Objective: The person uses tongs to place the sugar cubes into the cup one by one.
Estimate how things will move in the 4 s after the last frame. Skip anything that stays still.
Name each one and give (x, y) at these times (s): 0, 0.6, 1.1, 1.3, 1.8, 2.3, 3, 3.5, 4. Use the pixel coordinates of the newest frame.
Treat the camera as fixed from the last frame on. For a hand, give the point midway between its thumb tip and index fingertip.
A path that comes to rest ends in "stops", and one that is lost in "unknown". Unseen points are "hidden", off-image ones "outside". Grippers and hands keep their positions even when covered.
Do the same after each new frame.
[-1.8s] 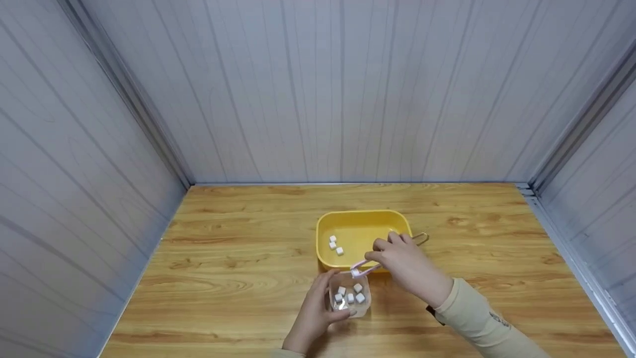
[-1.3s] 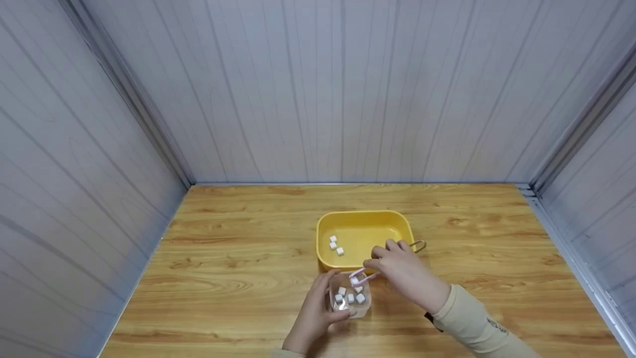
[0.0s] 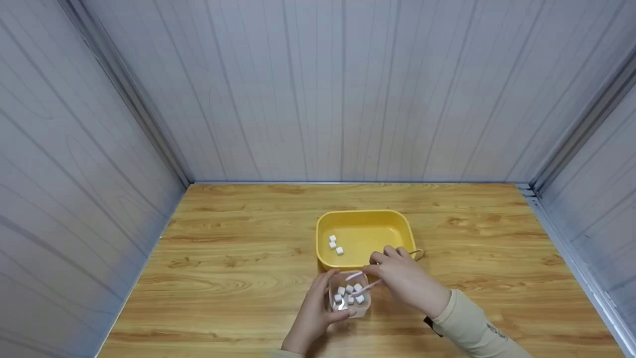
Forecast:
pink-tipped tongs: (374, 276) (375, 276) (377, 270) (379, 267) (375, 257) (370, 248) (369, 242) (367, 244) (362, 244)
right hand: (366, 280) (367, 279) (370, 272) (372, 268) (368, 257) (365, 247) (364, 241) (361, 242) (358, 244)

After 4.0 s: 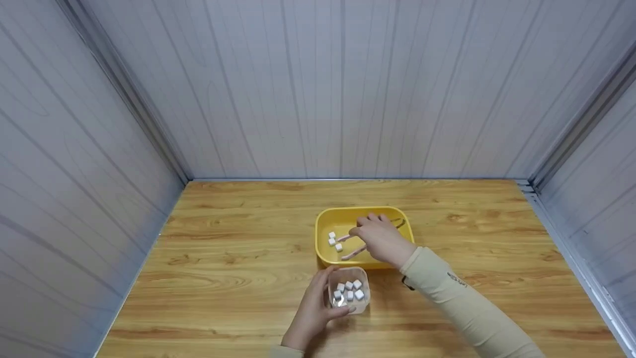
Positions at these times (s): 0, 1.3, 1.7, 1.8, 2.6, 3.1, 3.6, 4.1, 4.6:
right hand: (357, 240) (352, 240) (352, 241) (351, 240) (349, 241) (349, 245) (345, 248) (352, 244) (357, 240)

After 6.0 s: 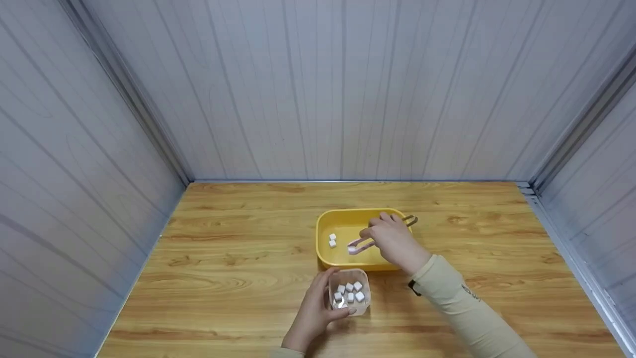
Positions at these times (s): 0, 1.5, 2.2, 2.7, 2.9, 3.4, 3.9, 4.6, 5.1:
pink-tipped tongs: (370, 241) (368, 260) (364, 273) (364, 276) (365, 277) (368, 274) (372, 270) (370, 260) (368, 254)
white sugar cube: (352, 249) (349, 270) (349, 286) (349, 289) stops
right hand: (368, 239) (365, 258) (359, 275) (358, 279) (361, 278) (364, 277) (365, 275) (364, 264) (362, 256)

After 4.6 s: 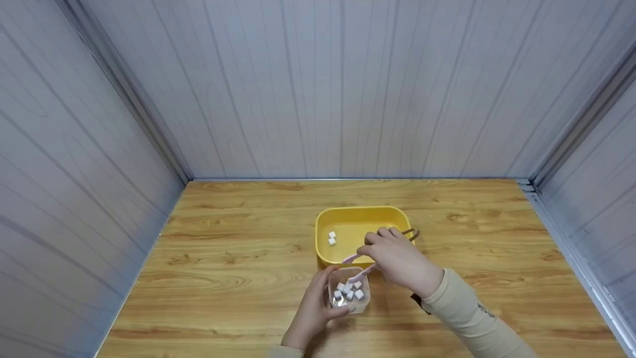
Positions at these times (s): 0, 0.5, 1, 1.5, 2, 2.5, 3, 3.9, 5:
pink-tipped tongs: (370, 259) (367, 252) (367, 246) (368, 241) (364, 233) (364, 231) (361, 229) (352, 233) (349, 236)
right hand: (363, 262) (361, 255) (363, 248) (363, 243) (358, 234) (358, 231) (355, 229) (347, 233) (342, 235)

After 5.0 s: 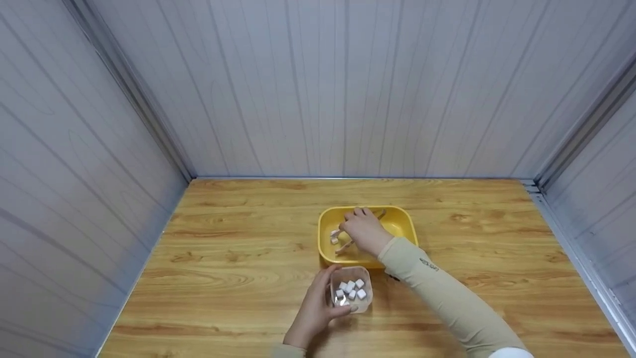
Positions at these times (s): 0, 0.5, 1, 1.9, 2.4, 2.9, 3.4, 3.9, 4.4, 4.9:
pink-tipped tongs: (351, 235) (350, 235) (349, 236) (350, 238) (350, 238) (357, 238) (365, 237) (372, 235) (378, 236) (377, 244)
white sugar cube: (335, 241) (335, 241) (335, 241) (338, 248) (338, 248) (345, 248) (352, 247) (356, 245) (361, 246) (358, 255)
right hand: (344, 234) (342, 234) (339, 237) (338, 243) (340, 241) (351, 239) (361, 237) (369, 233) (374, 234) (372, 242)

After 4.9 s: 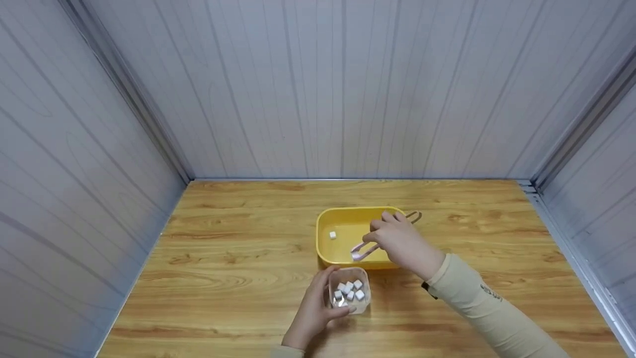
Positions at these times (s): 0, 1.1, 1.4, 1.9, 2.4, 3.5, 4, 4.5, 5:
pink-tipped tongs: (375, 245) (362, 271) (361, 276) (360, 277) (361, 273) (362, 244) (362, 237) (360, 230) (356, 229)
white sugar cube: (356, 256) (347, 286) (346, 291) (342, 297) stops
right hand: (370, 243) (358, 272) (358, 274) (356, 274) (358, 271) (358, 245) (356, 236) (354, 229) (351, 228)

